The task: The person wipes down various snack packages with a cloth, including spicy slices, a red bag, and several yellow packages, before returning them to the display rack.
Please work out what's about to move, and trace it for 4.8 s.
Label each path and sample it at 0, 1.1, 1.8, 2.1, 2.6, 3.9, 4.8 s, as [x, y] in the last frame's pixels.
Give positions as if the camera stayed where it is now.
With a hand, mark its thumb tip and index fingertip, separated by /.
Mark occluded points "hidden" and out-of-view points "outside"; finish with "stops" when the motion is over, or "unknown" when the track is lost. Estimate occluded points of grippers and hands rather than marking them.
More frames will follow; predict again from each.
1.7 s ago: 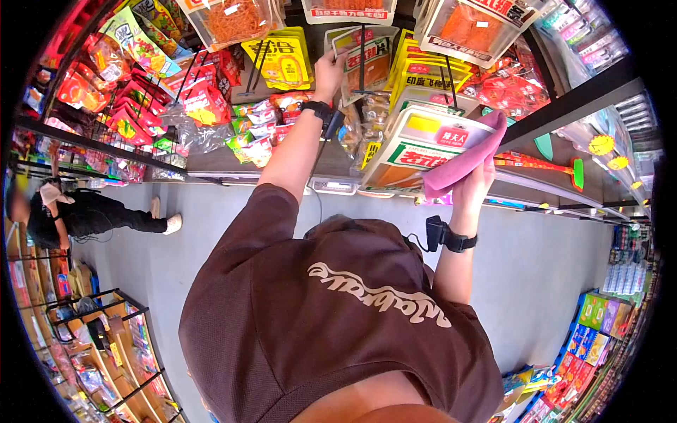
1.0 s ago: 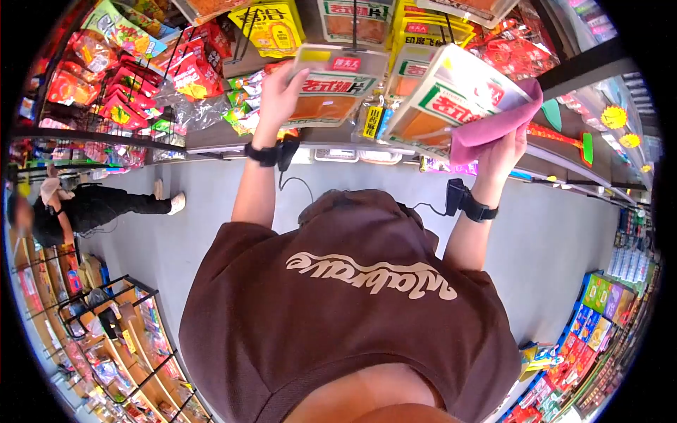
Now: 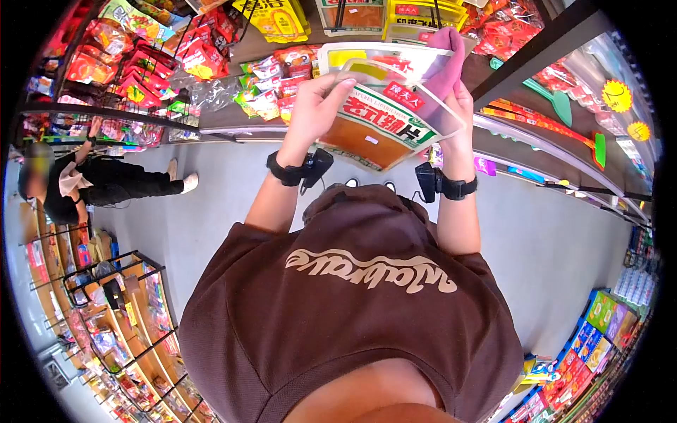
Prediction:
pink cloth: [444, 66] [339, 90] [337, 53] [359, 78] [353, 60] [372, 91] [470, 127]
stack of spicy slice packages: [376, 66] [342, 62] [305, 63] [306, 58] [308, 48] [307, 73] [425, 105]
spicy slice package: [381, 118] [347, 68] [308, 74] [308, 68] [309, 56] [306, 82] [423, 109]
left hand: [351, 80]/[362, 77] [305, 70]/[318, 64] [289, 63]/[299, 53] unknown
right hand: [443, 74]/[434, 65] [350, 93]/[356, 77] [333, 71]/[336, 69] [396, 49]/[374, 39] [336, 71]/[343, 53] [368, 73]/[383, 55] [481, 106]/[489, 97]

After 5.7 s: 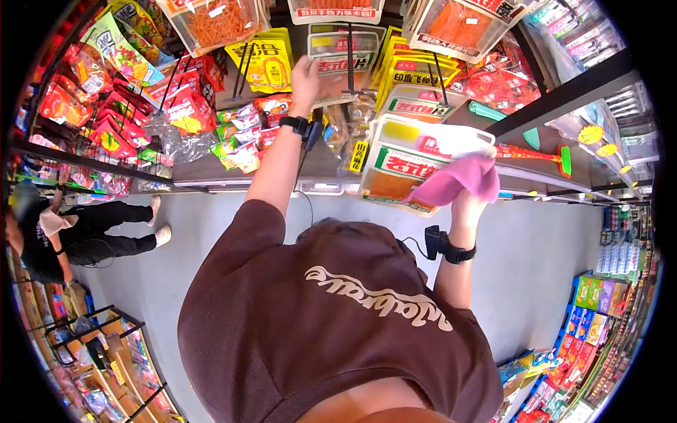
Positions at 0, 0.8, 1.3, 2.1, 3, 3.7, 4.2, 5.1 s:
pink cloth: [460, 180] [473, 172] [480, 150] [442, 160] [427, 144] [450, 161] [464, 163] [472, 163]
stack of spicy slice packages: [418, 161] [447, 144] [425, 123] [442, 127] [374, 139] [402, 149] [429, 123] [433, 126]
spicy slice package: [415, 166] [445, 150] hidden hidden hidden hidden hidden hidden
spicy slice package: [344, 63] [376, 182] [482, 229] hidden [492, 231] [420, 170] [446, 142] [431, 133]
left hand: [320, 56]/[319, 59] [305, 153]/[306, 139] [396, 156]/[398, 150] [410, 154]/[414, 142] [310, 137]/[315, 122] [377, 164]/[348, 124] [387, 158]/[385, 134] [319, 62]/[308, 49]
right hand: [478, 160]/[475, 151] [492, 157]/[498, 147] [475, 136]/[470, 130] [405, 179]/[414, 146] [417, 141]/[420, 121] [458, 140]/[460, 131] [491, 146]/[487, 134] [488, 140]/[499, 128]

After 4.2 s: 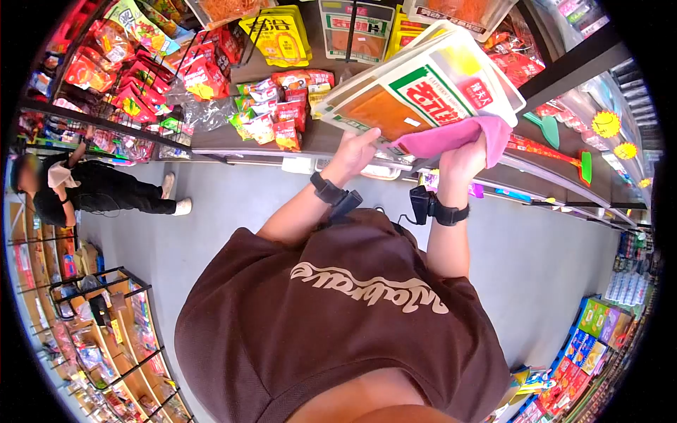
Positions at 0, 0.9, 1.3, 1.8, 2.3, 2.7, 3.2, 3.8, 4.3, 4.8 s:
pink cloth: [460, 137] [467, 137] [480, 149] [468, 153] [465, 154] [484, 127] [485, 125] [426, 103] [403, 145] [385, 139]
stack of spicy slice packages: [423, 93] [427, 95] [443, 107] [432, 113] [438, 111] [433, 85] [404, 116] [392, 89] [361, 128] [353, 119]
spicy slice package: [423, 99] [424, 101] [440, 113] [429, 118] [436, 115] [433, 94] hidden hidden hidden hidden
spicy slice package: [357, 30] [357, 30] [356, 32] [341, 55] [326, 102] [397, 148] [409, 144] [382, 138] [362, 135] [352, 124]
left hand: [378, 126]/[381, 104] [324, 36]/[315, 24] [335, 17]/[327, 16] [326, 30]/[326, 28] [310, 78]/[310, 71] [354, 105]/[358, 94] [368, 98]/[372, 93] [362, 108]/[367, 95] [318, 107]/[322, 101] [322, 92]/[313, 78]
right hand: [490, 120]/[487, 109] [485, 112]/[499, 102] [495, 130]/[501, 122] [489, 131]/[492, 123] [481, 133]/[480, 127] [472, 117]/[477, 110] [491, 111]/[490, 102] [397, 114]/[404, 93] [398, 125]/[402, 112] [391, 106]/[390, 99]

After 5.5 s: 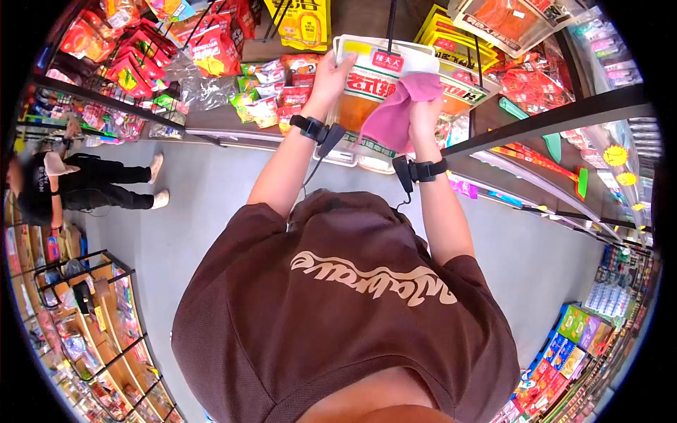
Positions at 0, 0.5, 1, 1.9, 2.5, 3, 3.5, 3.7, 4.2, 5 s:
pink cloth: [400, 111] [396, 106] [392, 136] [376, 157] [369, 149] [407, 145] [420, 120] [432, 121] [449, 119] [424, 125]
stack of spicy slice packages: [376, 90] [371, 85] [377, 82] [385, 88] [380, 86] [369, 97] [372, 111] [383, 111] [401, 81] [379, 105]
spicy slice package: [373, 94] [368, 89] [377, 86] [384, 91] [380, 88] [368, 101] [370, 117] [380, 116] [392, 87] [371, 119]
left hand: [354, 53]/[355, 49] [348, 55]/[349, 47] [352, 47]/[353, 41] [352, 50]/[353, 44] [351, 54]/[352, 48] [340, 68]/[338, 59] [338, 74]/[336, 62] [347, 85]/[341, 69] [325, 111]/[351, 89] [329, 134]/[349, 122]
right hand: [417, 79]/[417, 73] [409, 79]/[412, 73] [416, 111]/[401, 103] [407, 132]/[395, 118] [402, 124]/[386, 110] [427, 127]/[414, 113] [422, 103]/[432, 88] [429, 104]/[439, 91] [453, 102]/[464, 90] [442, 103]/[437, 95]

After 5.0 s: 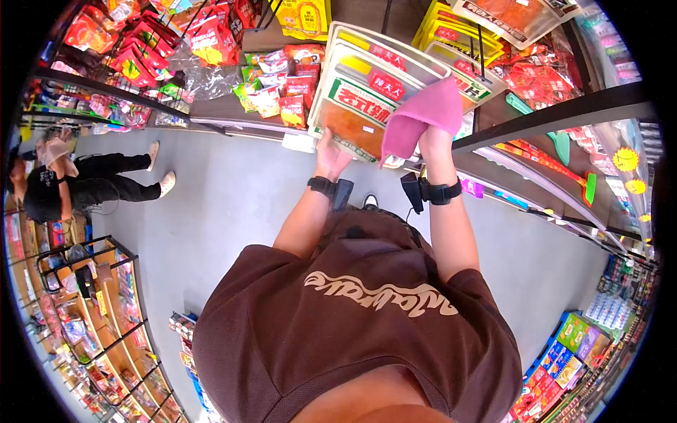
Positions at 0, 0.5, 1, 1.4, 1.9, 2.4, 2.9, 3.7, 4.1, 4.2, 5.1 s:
pink cloth: [422, 116] [410, 107] [411, 90] [410, 82] [401, 97] [396, 98] [400, 107] [404, 85] [407, 79] [410, 76] [392, 96]
stack of spicy slice packages: [376, 95] [365, 101] [366, 87] [366, 79] [364, 81] [357, 89] [357, 90] [364, 75] [365, 76] [365, 75] [361, 82]
spicy slice package: [367, 109] [359, 112] [361, 98] [363, 89] [358, 90] [350, 98] [351, 100] [360, 86] [361, 84] [362, 82] [355, 89]
left hand: [325, 124]/[346, 112] [328, 129]/[342, 120] [333, 117]/[346, 108] [337, 111]/[351, 104] [334, 111]/[346, 105] [327, 118]/[338, 111] [326, 118]/[339, 107] [335, 107]/[350, 99] stops
right hand: [441, 94]/[436, 86] [416, 81]/[420, 72] [423, 62]/[428, 54] [420, 59]/[429, 49] [412, 79]/[419, 72] [408, 77]/[414, 71] [408, 89]/[418, 81] [412, 64]/[429, 61] [415, 58]/[435, 53] [419, 57]/[438, 54] [396, 82]/[409, 78]

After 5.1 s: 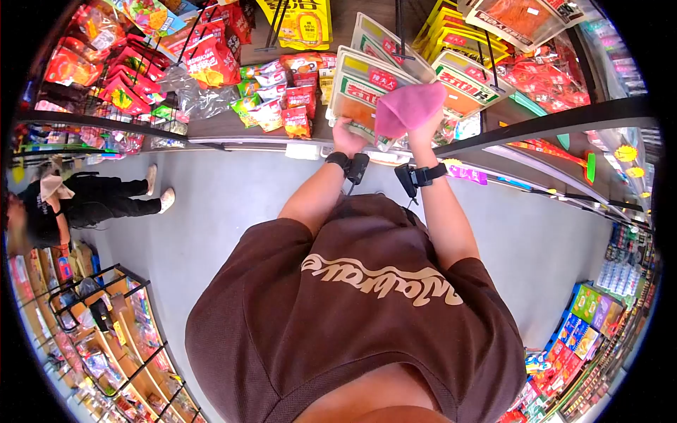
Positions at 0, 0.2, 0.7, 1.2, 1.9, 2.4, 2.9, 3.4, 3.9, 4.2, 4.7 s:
pink cloth: [408, 108] [408, 113] [426, 131] [417, 112] [424, 105] [422, 110] [424, 111] [426, 103] [427, 99] [431, 89] [452, 92]
stack of spicy slice packages: [372, 93] [368, 96] [384, 99] [374, 96] [377, 93] [376, 96] [378, 96] [379, 92] [379, 91] [379, 90] [387, 76]
spicy slice package: [367, 100] [364, 103] [377, 108] [371, 104] [375, 99] [375, 104] [375, 104] [377, 99] [378, 100] [379, 97] [387, 80]
right hand: [411, 94]/[423, 88] [411, 98]/[422, 91] [433, 112]/[446, 99] [431, 86]/[430, 78] [437, 75]/[437, 68] [442, 81]/[437, 72] [445, 83]/[439, 75] [442, 72]/[434, 69] [439, 68]/[431, 63] [434, 60]/[435, 60] [464, 78]/[466, 75]

